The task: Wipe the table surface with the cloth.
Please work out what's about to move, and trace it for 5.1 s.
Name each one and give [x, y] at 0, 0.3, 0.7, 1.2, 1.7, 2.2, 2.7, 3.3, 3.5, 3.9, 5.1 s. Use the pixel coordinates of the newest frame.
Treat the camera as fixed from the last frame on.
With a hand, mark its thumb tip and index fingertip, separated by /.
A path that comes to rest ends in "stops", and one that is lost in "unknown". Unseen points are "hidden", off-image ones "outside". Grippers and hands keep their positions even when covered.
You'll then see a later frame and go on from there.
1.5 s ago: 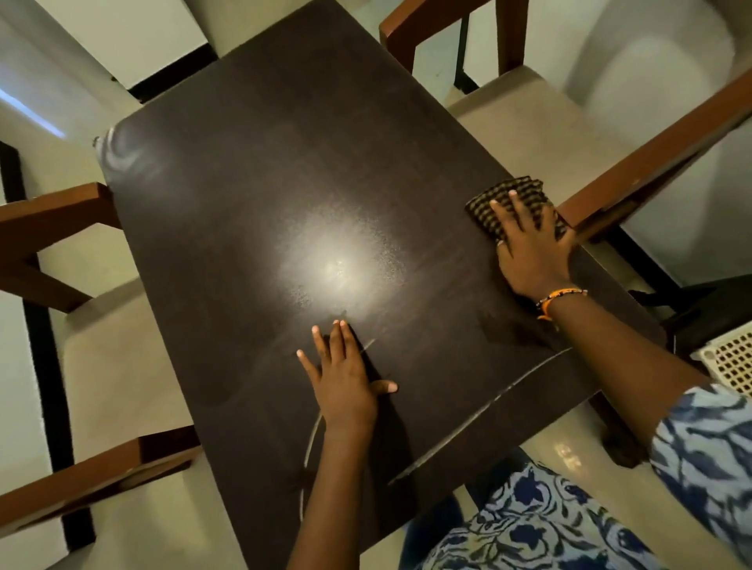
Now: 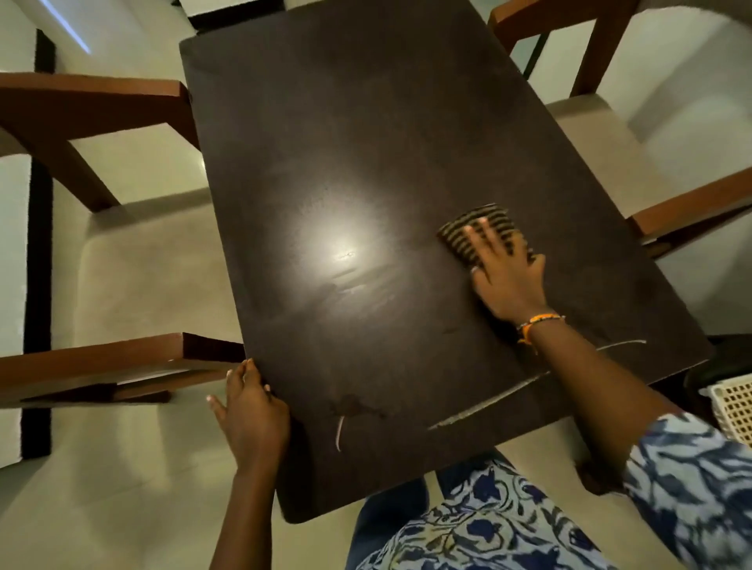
folded checkered cloth: [484, 239] [358, 283] [387, 262] [254, 337] [237, 263] [278, 427] [446, 292] [331, 408] [465, 347] [295, 467] [349, 318]
left hand: [260, 393]/[250, 363] [246, 393]/[245, 355] [252, 379]/[247, 366] [247, 383]/[245, 371] [258, 380]/[256, 373] [247, 456]/[248, 433] [269, 445]/[265, 424] [276, 485]/[272, 453] [279, 501]/[276, 471] [280, 511]/[277, 479] [306, 474]/[269, 454]
right hand: [473, 271]/[468, 230] [350, 329]/[343, 283] [389, 297]/[370, 259] [254, 380]/[228, 338] [239, 294]/[216, 261] [288, 482]/[263, 433] [438, 324]/[432, 282] [346, 457]/[315, 415] [459, 388]/[448, 342] [303, 530]/[276, 476] [350, 350]/[333, 311]

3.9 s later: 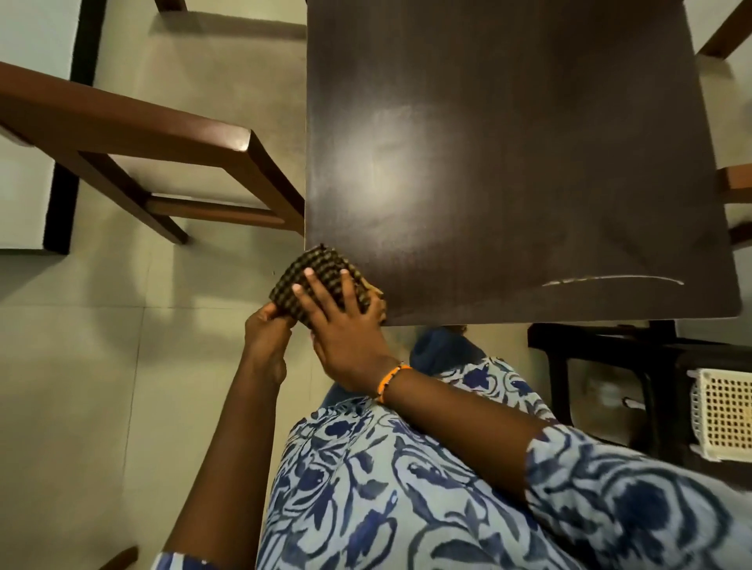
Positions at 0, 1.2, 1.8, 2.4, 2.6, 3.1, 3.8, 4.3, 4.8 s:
folded checkered cloth: [322, 286] [413, 171] [378, 208] [685, 210] [548, 213] [717, 243] [680, 278] [523, 296] [737, 300]
left hand: [298, 316]/[301, 294] [332, 291]/[304, 264] [360, 289]/[346, 243] [461, 316]/[438, 247] [486, 320]/[456, 243] [509, 323]/[497, 237] [517, 326]/[494, 243] [505, 327]/[493, 252] [545, 335]/[545, 251]
right hand: [315, 337]/[303, 287] [403, 203]/[399, 160] [368, 241]/[358, 199] [647, 225]/[679, 189] [522, 248]/[533, 201] [688, 267]/[715, 227] [663, 314]/[664, 266] [506, 350]/[500, 300] [716, 325]/[728, 285]

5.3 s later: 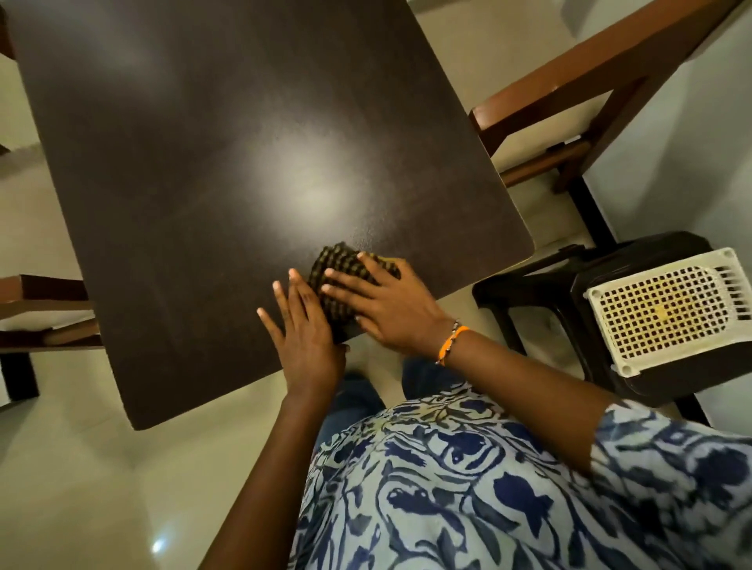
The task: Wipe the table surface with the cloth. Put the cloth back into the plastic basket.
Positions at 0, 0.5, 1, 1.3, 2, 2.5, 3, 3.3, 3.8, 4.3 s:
folded checkered cloth: [349, 281] [397, 185] [437, 126] [462, 186] [351, 7] [363, 26] [422, 141] [482, 219] [609, 281] [680, 318]
left hand: [338, 339]/[292, 275] [335, 321]/[299, 254] [381, 277]/[315, 205] [375, 200]/[326, 140] [374, 216]/[318, 165] [366, 188]/[308, 127] [394, 180]/[363, 140] [459, 224]/[450, 254] [611, 275]/[606, 273] [682, 292]/[674, 296]
right hand: [361, 315]/[337, 286] [383, 223]/[377, 177] [435, 163]/[424, 119] [456, 223]/[454, 182] [337, 40]/outside [356, 57]/[349, 12] [416, 180]/[410, 139] [474, 261]/[470, 217] [608, 303]/[644, 257] [700, 330]/[689, 321]

